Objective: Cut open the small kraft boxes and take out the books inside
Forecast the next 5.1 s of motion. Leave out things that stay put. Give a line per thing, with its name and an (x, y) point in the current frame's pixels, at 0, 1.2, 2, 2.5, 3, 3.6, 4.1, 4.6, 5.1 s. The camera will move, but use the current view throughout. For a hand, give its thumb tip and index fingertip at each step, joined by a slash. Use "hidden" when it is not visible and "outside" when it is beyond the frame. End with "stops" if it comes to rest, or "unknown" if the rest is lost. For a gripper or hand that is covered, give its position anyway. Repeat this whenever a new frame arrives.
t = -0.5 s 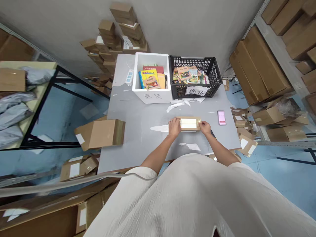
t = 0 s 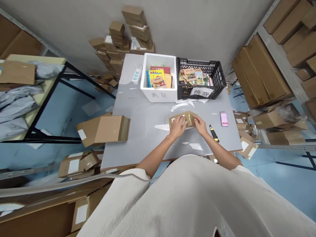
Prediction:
black and yellow utility knife: (214, 134) (214, 134) (214, 134) (214, 134) (211, 129) (211, 131) (212, 132) (213, 123) (192, 123)
left hand: (185, 122)/(186, 118) (183, 122)/(185, 119) (183, 124)/(180, 119) (180, 128)/(179, 123) (186, 133)/(189, 127) (186, 135)/(187, 127) (185, 135)/(187, 127) (185, 136)/(188, 128) (186, 138)/(189, 128)
right hand: (194, 119)/(192, 117) (195, 122)/(196, 115) (194, 125)/(196, 121) (197, 127)/(198, 124) (208, 131)/(208, 128) (211, 136)/(213, 132) (212, 137)/(213, 134) (214, 122)/(213, 126) (192, 125)/(191, 124)

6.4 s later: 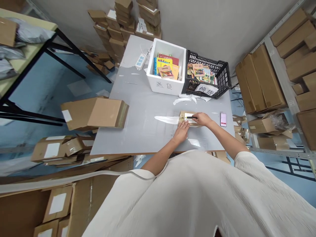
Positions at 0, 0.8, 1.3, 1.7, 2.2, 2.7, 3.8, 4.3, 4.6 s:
black and yellow utility knife: (193, 118) (200, 119) (207, 120) (212, 121) (219, 123) (216, 124) (210, 126) stops
left hand: (185, 133)/(190, 124) (184, 133)/(189, 123) (185, 134)/(189, 124) (184, 134)/(188, 124) (191, 128)/(194, 121) (194, 126)/(195, 121) (191, 127)/(193, 122) stops
right hand: (193, 119)/(192, 118) (201, 120)/(200, 120) (206, 121)/(205, 121) (212, 122)/(211, 122) (219, 124)/(217, 124) (215, 125)/(214, 127) (210, 127)/(207, 128) stops

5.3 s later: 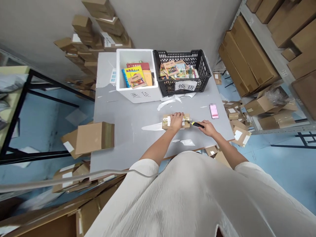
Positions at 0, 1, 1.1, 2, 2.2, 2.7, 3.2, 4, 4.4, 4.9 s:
black and yellow utility knife: (197, 124) (200, 122) (201, 120) (187, 119) (187, 121) (192, 116) (188, 122) (190, 121) (191, 125) (193, 123)
left hand: (180, 122)/(183, 114) (182, 121)/(182, 114) (182, 122)/(182, 115) (173, 124)/(173, 121) (177, 123)/(175, 118) (179, 130)/(185, 119) (179, 130)/(182, 123) (179, 130)/(183, 124) (179, 130)/(183, 124) (177, 124)/(179, 115)
right hand: (198, 127)/(196, 123) (201, 125)/(200, 120) (202, 123)/(201, 119) (186, 121)/(186, 119) (186, 123)/(187, 122) (190, 117)/(191, 117) (187, 122)/(188, 125) (194, 120)/(191, 120) (193, 126)/(191, 126) (195, 124)/(194, 124)

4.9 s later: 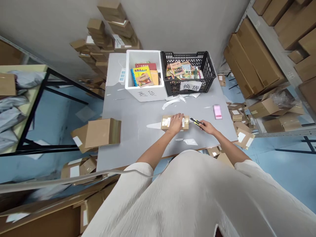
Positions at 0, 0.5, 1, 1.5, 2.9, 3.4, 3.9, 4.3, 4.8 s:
small kraft box with white labels: (175, 122) (175, 123) (175, 124) (175, 123) (180, 118) (182, 123) (182, 123) (180, 116) (180, 116)
black and yellow utility knife: (197, 122) (196, 126) (197, 123) (198, 123) (194, 120) (196, 117) (196, 113) (194, 112) (182, 115)
left hand: (180, 123)/(183, 114) (181, 123)/(183, 115) (182, 123)/(183, 115) (181, 128)/(179, 117) (171, 129)/(170, 124) (171, 126)/(169, 123) (170, 123)/(168, 122) (173, 126)/(175, 121) (174, 130)/(176, 119)
right hand: (198, 124)/(197, 124) (197, 129)/(194, 124) (199, 126)/(197, 121) (197, 126)/(197, 122) (192, 122)/(193, 121) (196, 120)/(196, 119) (195, 116)/(196, 116) (193, 113)/(193, 112) (180, 116)/(181, 117)

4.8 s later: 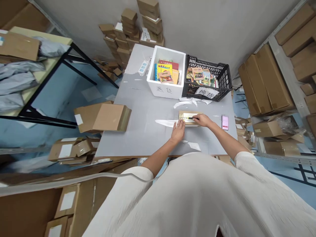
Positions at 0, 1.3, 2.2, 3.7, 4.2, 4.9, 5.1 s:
black and yellow utility knife: (193, 118) (195, 117) (210, 118) (207, 118) (206, 119) (206, 122) (210, 120)
left hand: (182, 132)/(185, 121) (181, 132)/(186, 121) (181, 132)/(184, 122) (194, 124)/(195, 119) stops
right hand: (192, 119)/(191, 120) (194, 118)/(195, 120) (210, 119)/(210, 120) (210, 120)/(207, 119) (209, 120)/(207, 121) (209, 123)/(206, 124) (211, 121)/(209, 122)

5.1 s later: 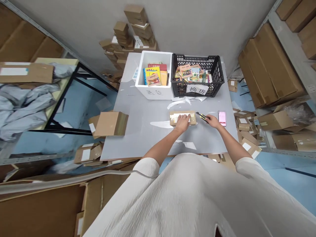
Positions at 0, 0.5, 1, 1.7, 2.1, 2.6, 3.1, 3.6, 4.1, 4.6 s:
black and yellow utility knife: (203, 117) (202, 121) (202, 120) (203, 118) (201, 119) (202, 118) (201, 118) (205, 113) (189, 111) (193, 111)
left hand: (188, 122)/(190, 116) (185, 119)/(188, 111) (186, 115)/(188, 110) (186, 116)/(188, 111) (188, 117)/(187, 110) (187, 116)/(188, 110) (187, 116)/(188, 110) (188, 117)/(187, 110) (181, 125)/(184, 120) (179, 123)/(179, 118)
right hand: (204, 118)/(204, 119) (203, 124)/(201, 119) (203, 123)/(201, 118) (204, 121)/(202, 117) (202, 121)/(199, 117) (203, 120)/(201, 116) (202, 121)/(199, 117) (206, 116)/(205, 111) (190, 114)/(189, 111) (193, 114)/(193, 112)

